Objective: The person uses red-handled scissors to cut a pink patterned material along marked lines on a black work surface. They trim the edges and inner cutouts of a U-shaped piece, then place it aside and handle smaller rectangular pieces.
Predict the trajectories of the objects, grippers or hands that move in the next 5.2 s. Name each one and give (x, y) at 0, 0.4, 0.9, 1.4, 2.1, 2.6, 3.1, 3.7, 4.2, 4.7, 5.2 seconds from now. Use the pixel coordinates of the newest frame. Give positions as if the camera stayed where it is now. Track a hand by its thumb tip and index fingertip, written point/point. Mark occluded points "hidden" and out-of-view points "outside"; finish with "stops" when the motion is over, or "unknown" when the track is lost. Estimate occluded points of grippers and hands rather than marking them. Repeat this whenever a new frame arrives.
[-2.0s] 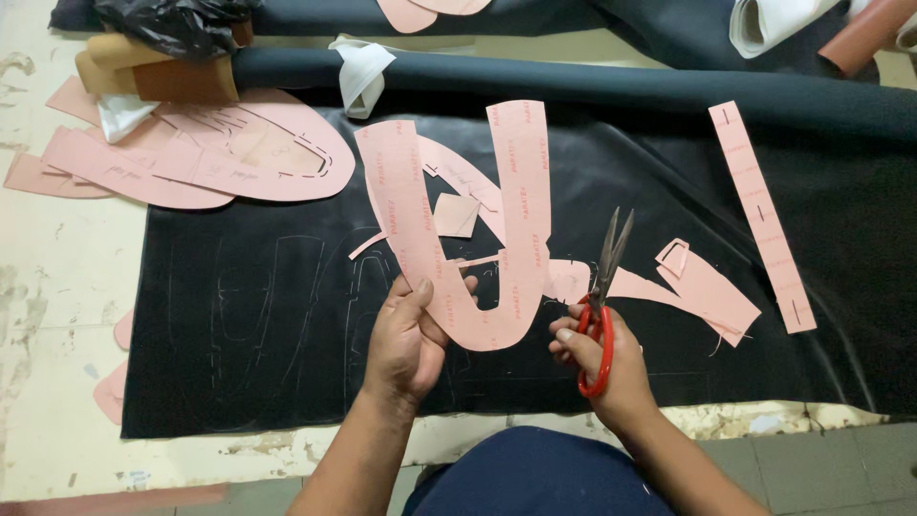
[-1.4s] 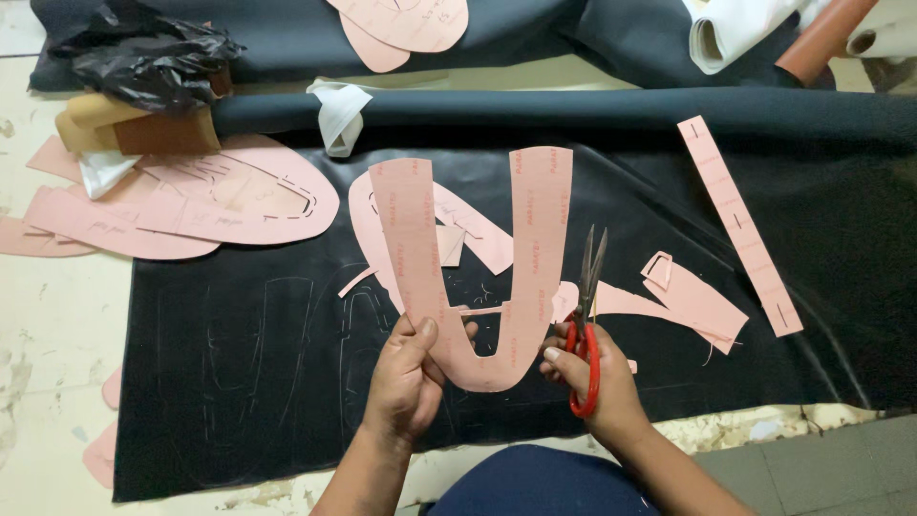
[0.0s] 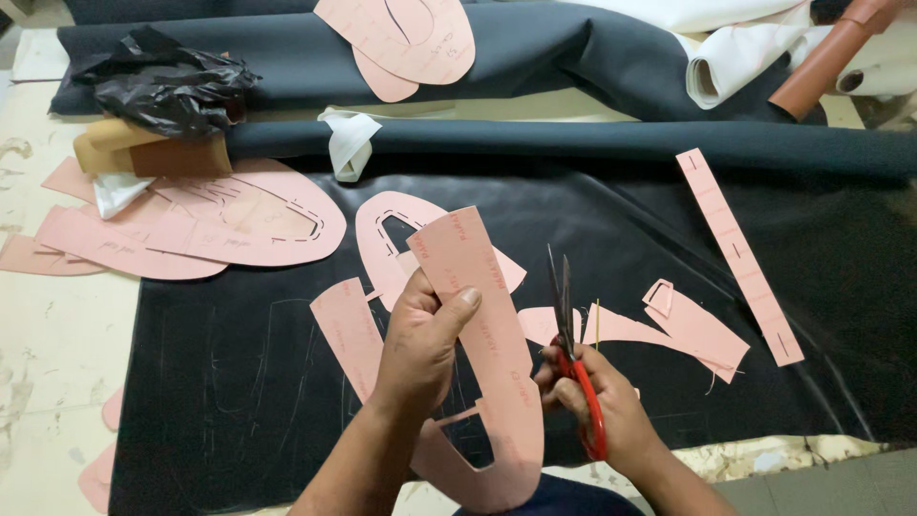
pink U-shaped pattern piece: (504, 373) (527, 372) (520, 374) (518, 375) (514, 380) (514, 384) (514, 390) (513, 391) (510, 391) stops
red-handled scissors: (570, 355) (559, 354) (546, 334) (545, 336) (541, 339) (540, 341) (536, 334) stops
left hand: (474, 294)/(484, 277) (499, 286)/(508, 266) (493, 290)/(502, 270) (490, 293)/(502, 270) (488, 298)/(499, 277) (490, 300)/(499, 276) (493, 309)/(485, 268) (493, 312)/(482, 265) (488, 317)/(455, 246) (490, 317)/(458, 253) (487, 319)/(462, 260)
right hand: (554, 384)/(543, 356) (528, 359)/(522, 338) (538, 362)/(522, 331) (545, 371)/(523, 336) (532, 360)/(517, 345) (535, 361)/(520, 348) (528, 356)/(518, 342) (532, 354)/(518, 349) (522, 353)/(511, 342) (528, 357)/(512, 344) (528, 360)/(513, 351)

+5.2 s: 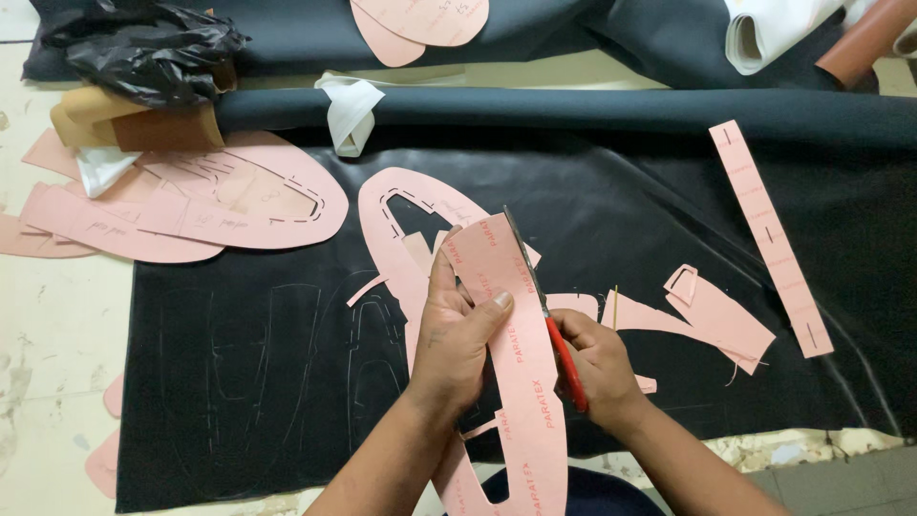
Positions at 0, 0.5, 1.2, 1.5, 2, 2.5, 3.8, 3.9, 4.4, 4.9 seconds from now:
pink U-shaped pattern piece: (526, 377) (528, 384) (526, 375) (522, 368) (526, 376) (522, 373) (518, 372) (518, 372) (470, 396) (475, 422)
red-handled scissors: (549, 315) (549, 318) (549, 320) (547, 337) (548, 334) (546, 332) (548, 355) (549, 356) (541, 384) (579, 356)
left hand: (505, 295)/(477, 232) (507, 302)/(476, 233) (499, 295)/(487, 246) (484, 283)/(483, 257) (490, 294)/(487, 269) (488, 289)/(484, 269) (478, 294)/(469, 280) (477, 294)/(469, 278) (475, 291)/(451, 230) (496, 341)/(500, 276)
right hand: (545, 337)/(529, 328) (540, 338)/(527, 326) (542, 341)/(529, 334) (529, 358)/(519, 347) (541, 356)/(525, 337) (542, 352)/(528, 338) (546, 376)/(533, 367) (547, 376)/(535, 370) (544, 423)/(543, 380) (564, 385)/(557, 346)

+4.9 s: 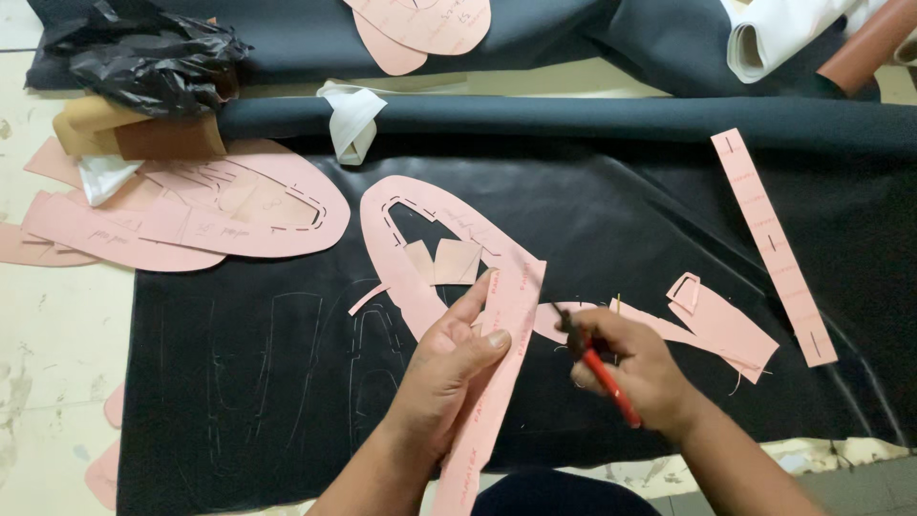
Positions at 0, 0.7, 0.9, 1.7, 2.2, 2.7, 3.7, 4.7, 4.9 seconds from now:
pink U-shaped pattern piece: (483, 416) (493, 378) (533, 274) (498, 264) (533, 279) (452, 242) (428, 246) (409, 242) (408, 244)
red-handled scissors: (585, 351) (642, 319) (631, 325) (573, 400) (586, 347) (579, 446) (557, 393) stops
left hand: (504, 335)/(506, 273) (487, 336)/(503, 315) (527, 379)/(561, 379) (506, 331)/(525, 316) (527, 361)/(547, 340) (481, 307)/(491, 294) (472, 303)/(476, 285) (466, 304)/(467, 285) (466, 306)/(466, 283)
right hand: (569, 380)/(562, 342) (652, 353)/(591, 337) (624, 372)/(580, 349) (564, 450)/(550, 410) (576, 389)/(555, 348) (566, 476)/(553, 431) (551, 426)/(541, 397) (557, 426)/(544, 401) (554, 429)/(548, 405)

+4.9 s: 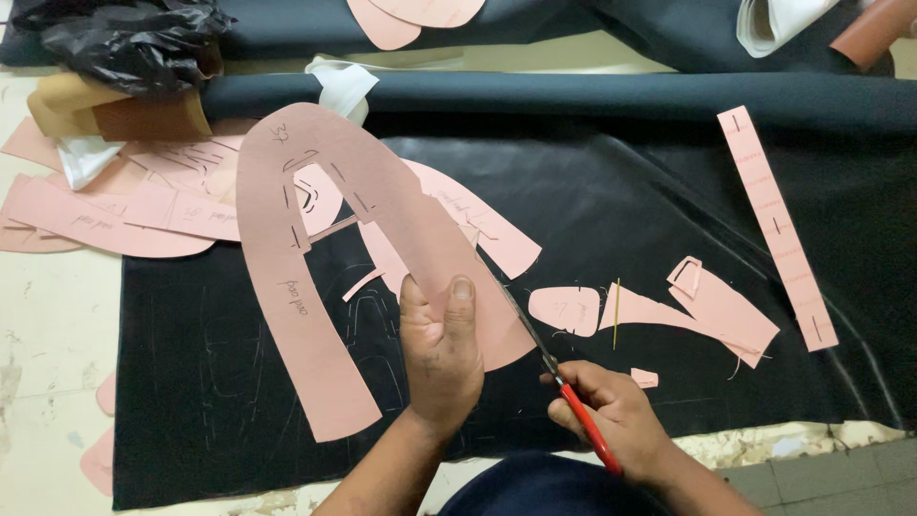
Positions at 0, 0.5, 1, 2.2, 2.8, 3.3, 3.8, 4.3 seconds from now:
pink U-shaped pattern piece: (403, 224) (405, 227) (423, 239) (438, 246) (493, 249) (529, 266) (567, 268) (539, 295)
red-handled scissors: (557, 377) (553, 379) (553, 371) (549, 374) (568, 349) (591, 338) (645, 312) (589, 328)
left hand: (463, 288)/(463, 264) (462, 289)/(463, 271) (475, 300)/(475, 281) (482, 307)/(485, 282) (498, 318)/(513, 302) (520, 345)/(538, 324) (478, 334)/(501, 309) (427, 336)/(438, 298)
right hand: (552, 410)/(546, 386) (544, 410)/(540, 388) (546, 403)/(542, 383) (540, 399)/(533, 383) (558, 386)/(545, 353) (576, 373)/(558, 331) (605, 360)/(583, 329) (565, 365)/(578, 338)

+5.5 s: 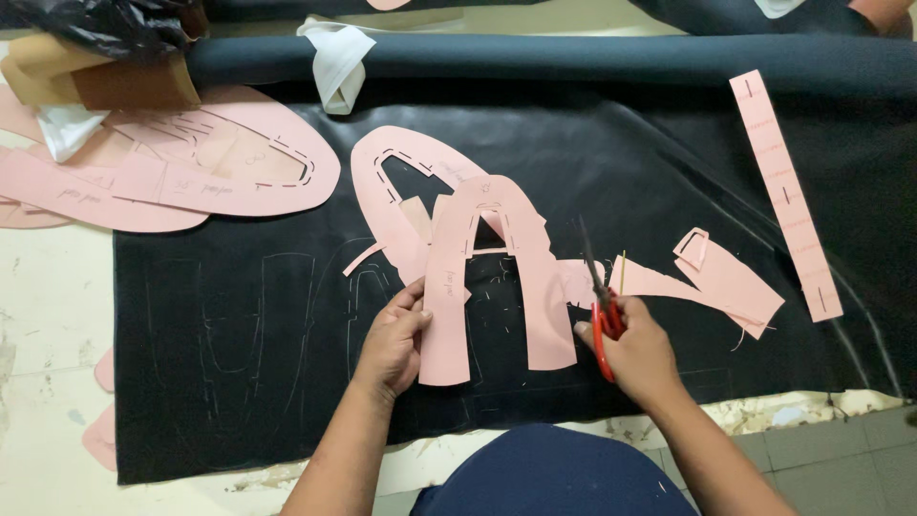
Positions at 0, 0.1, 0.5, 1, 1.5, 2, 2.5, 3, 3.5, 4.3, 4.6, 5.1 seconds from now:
pink U-shaped pattern piece: (537, 268) (537, 268) (535, 267) (524, 264) (533, 259) (413, 151) (348, 224) (400, 243) (388, 241) stops
red-handled scissors: (600, 301) (625, 282) (656, 274) (653, 275) (652, 275) (651, 276) (652, 273) (652, 272) (653, 268) stops
left hand: (430, 313)/(440, 277) (430, 312)/(440, 277) (429, 317)/(438, 278) (424, 310)/(428, 277) (445, 246)/(423, 227) (397, 262)/(391, 237) (353, 303)/(350, 280) (438, 317)/(442, 303) (435, 312)/(436, 298) stops
right hand: (582, 329)/(613, 308) (601, 306)/(639, 291) (630, 288)/(671, 265) (628, 290)/(670, 267) (628, 291)/(668, 266) (628, 291)/(669, 266) (631, 288)/(671, 263) (633, 289)/(668, 272) (632, 285)/(666, 266) stops

